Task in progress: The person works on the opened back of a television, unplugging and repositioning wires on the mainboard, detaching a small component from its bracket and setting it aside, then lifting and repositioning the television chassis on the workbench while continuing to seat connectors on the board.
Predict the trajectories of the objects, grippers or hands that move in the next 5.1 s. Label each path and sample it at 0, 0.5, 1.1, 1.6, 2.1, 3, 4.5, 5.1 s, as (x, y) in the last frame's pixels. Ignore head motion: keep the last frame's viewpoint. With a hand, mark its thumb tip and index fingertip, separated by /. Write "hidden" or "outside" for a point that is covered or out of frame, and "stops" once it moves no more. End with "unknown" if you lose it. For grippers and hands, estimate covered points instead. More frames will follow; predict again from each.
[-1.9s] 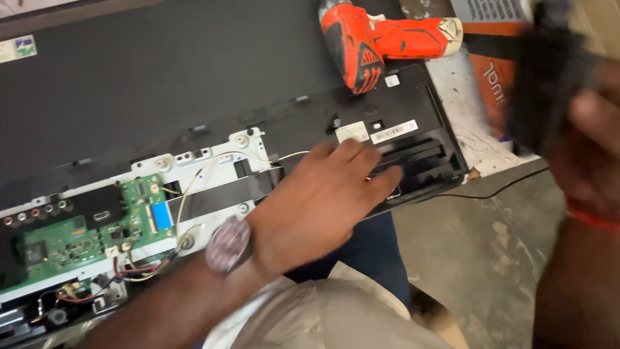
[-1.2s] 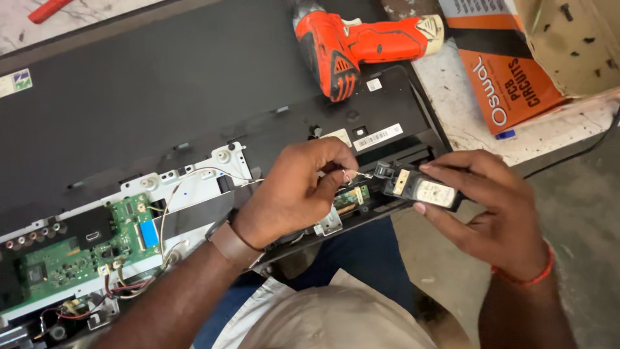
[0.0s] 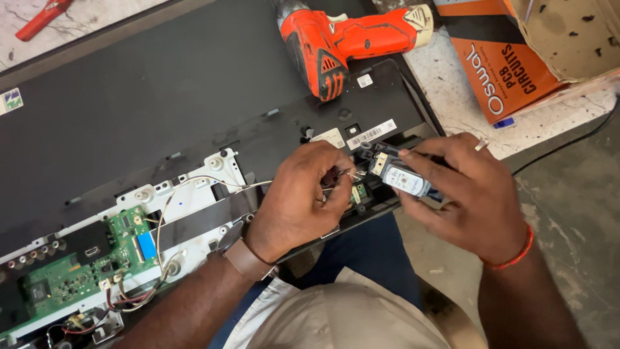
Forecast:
small black speaker with silver magnet: (405, 177) (403, 181) (410, 183) (412, 185) (419, 189) (435, 190) (446, 190) (431, 200)
long cream speaker wire: (242, 186) (250, 187) (261, 187) (266, 187) (275, 188) (288, 188) (298, 190) (292, 190)
left hand: (347, 179)/(347, 170) (356, 181)/(352, 174) (363, 180)/(360, 173) (368, 181)/(366, 176) (376, 184)/(380, 175) (384, 187)/(391, 179) (400, 200)/(409, 195) (388, 178)/(398, 172)
right hand: (406, 192)/(405, 154) (404, 196)/(405, 160) (410, 196)/(413, 163) (410, 194)/(415, 164) (418, 193)/(427, 168) (428, 191)/(440, 169) (439, 200)/(451, 172) (430, 210)/(436, 181)

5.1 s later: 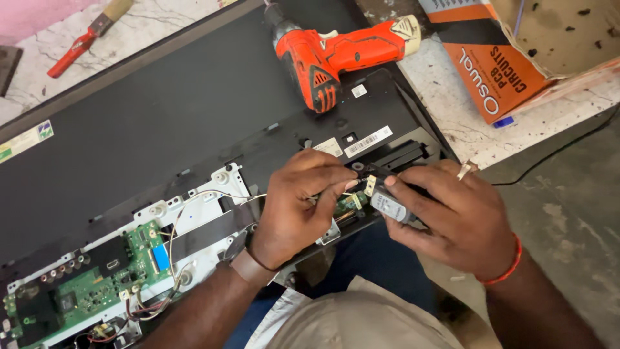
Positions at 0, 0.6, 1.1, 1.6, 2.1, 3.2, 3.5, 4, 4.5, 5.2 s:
small black speaker with silver magnet: (389, 203) (387, 204) (385, 206) (384, 209) (423, 187) (394, 209) (393, 207) (398, 208) (408, 192) (436, 154)
long cream speaker wire: (247, 199) (247, 199) (251, 198) (254, 199) (248, 197) (273, 198) stops
left hand: (344, 182)/(352, 174) (351, 181)/(349, 185) (355, 181)/(351, 187) (361, 183)/(358, 186) (345, 195)/(343, 175) (404, 265)/(384, 219) (376, 230)/(374, 203) (362, 246)/(363, 221) (386, 209)/(372, 184) (427, 235)/(387, 148)
right hand: (393, 214)/(391, 182) (389, 215)/(385, 182) (388, 221)/(385, 185) (386, 217)/(387, 185) (423, 202)/(432, 173) (402, 228)/(373, 193) (397, 260)/(390, 166) (450, 210)/(431, 183) (440, 187)/(419, 167) (436, 168)/(450, 102)

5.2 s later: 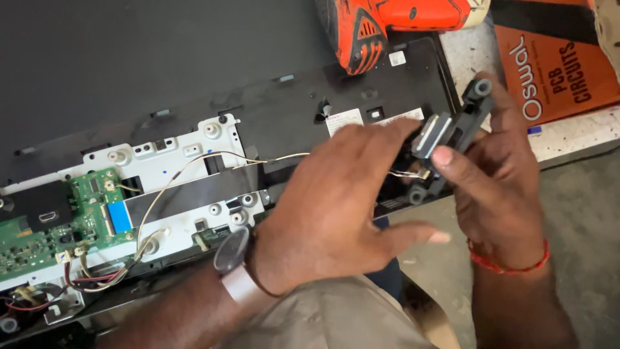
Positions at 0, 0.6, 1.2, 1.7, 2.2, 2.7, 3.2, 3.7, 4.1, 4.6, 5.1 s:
small black speaker with silver magnet: (448, 142) (429, 170) (426, 182) (415, 185) (400, 190) (393, 192) (393, 195) (397, 194) (396, 190) (404, 188) (401, 191)
left hand: (430, 232)/(408, 124) (374, 215)/(376, 183) (364, 244)/(369, 209) (344, 251)/(360, 210) (339, 234)/(342, 215) (332, 227)/(342, 210) (334, 232)/(346, 214) (355, 224)/(347, 228) (350, 231)/(348, 222) (391, 213)/(348, 209) (386, 214)/(344, 214)
right hand: (446, 157)/(477, 83) (442, 174)/(451, 138) (438, 199)/(450, 155) (441, 211)/(436, 166) (460, 180)/(447, 174) (449, 178)/(440, 171) (445, 182)/(456, 168) (457, 181)/(464, 173) (458, 179)/(451, 170) (431, 190)/(444, 171) (427, 196)/(448, 177)

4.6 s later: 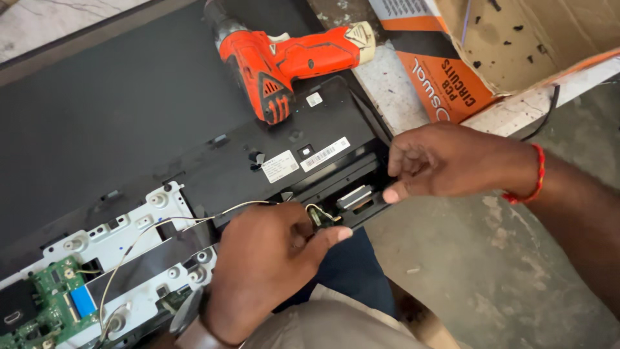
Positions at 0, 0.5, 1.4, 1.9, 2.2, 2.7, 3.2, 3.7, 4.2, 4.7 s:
small black speaker with silver magnet: (358, 205) (358, 207) (365, 203) (369, 204) (370, 205) (372, 204) (370, 199) (373, 204) (397, 180) (398, 158)
left hand: (345, 232)/(307, 237) (346, 234)/(308, 243) (352, 237)/(320, 229) (355, 238)/(323, 232) (355, 237)/(322, 235) (354, 237)/(322, 238) (355, 238)/(327, 234) (350, 241)/(325, 233) (359, 251)/(328, 240) (350, 264)/(319, 227)
right hand: (387, 200)/(396, 179) (385, 207)/(402, 184) (393, 211)/(391, 183) (397, 217)/(402, 184) (393, 223)/(399, 180) (402, 217)/(404, 186) (385, 237)/(393, 183) (373, 234)/(373, 186) (412, 199)/(390, 163) (401, 157)/(376, 143)

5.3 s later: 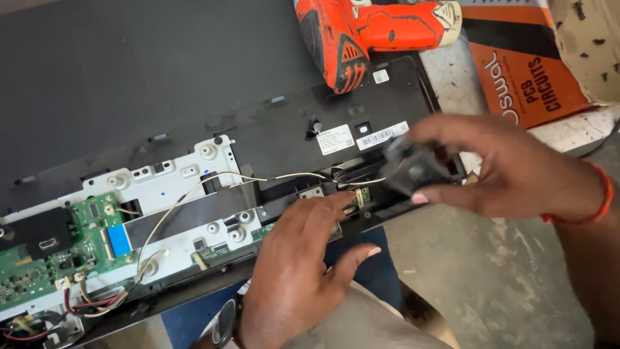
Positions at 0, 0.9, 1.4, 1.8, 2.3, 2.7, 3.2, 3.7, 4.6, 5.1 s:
small black speaker with silver magnet: (417, 169) (406, 191) (407, 192) (398, 198) (397, 200) (398, 199) (393, 200) (400, 196) (402, 194) (431, 172)
left hand: (372, 251)/(349, 194) (363, 227)/(369, 210) (362, 226)/(369, 210) (348, 235)/(351, 215) (344, 234)/(350, 215) (350, 235)/(355, 222) (364, 254)/(353, 214) (353, 255)/(362, 226) (345, 264)/(363, 224) (363, 252)/(370, 234)
right hand: (420, 200)/(397, 153) (449, 201)/(393, 189) (457, 201)/(437, 169) (458, 204)/(445, 176) (449, 197)/(446, 180) (449, 193)/(450, 186) (442, 194)/(442, 191) (448, 192)/(450, 190) (454, 187)/(450, 179) (456, 190)/(462, 182)

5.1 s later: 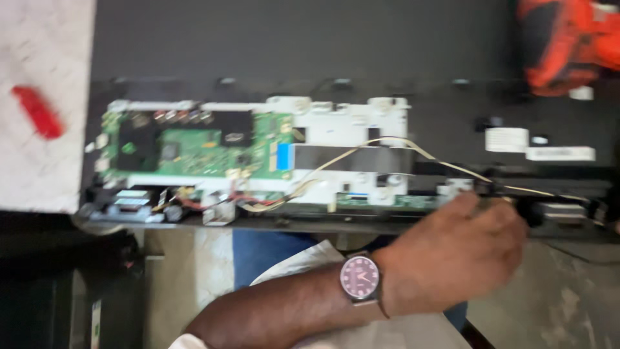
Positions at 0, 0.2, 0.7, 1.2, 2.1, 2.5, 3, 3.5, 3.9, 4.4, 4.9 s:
long cream speaker wire: (417, 148) (417, 148) (417, 148) (374, 132) (408, 163) (399, 175) (385, 165) (402, 162) (387, 137) (414, 154) (353, 130)
left hand: (485, 267)/(499, 253) (442, 270)/(478, 238) (202, 255)/(173, 246) (218, 230)/(197, 217) (262, 245)/(241, 235) (248, 238)/(245, 242) (240, 249)/(239, 244) (284, 247)/(291, 232) (288, 232)/(289, 232) (289, 230)/(282, 233) (287, 231)/(282, 219)

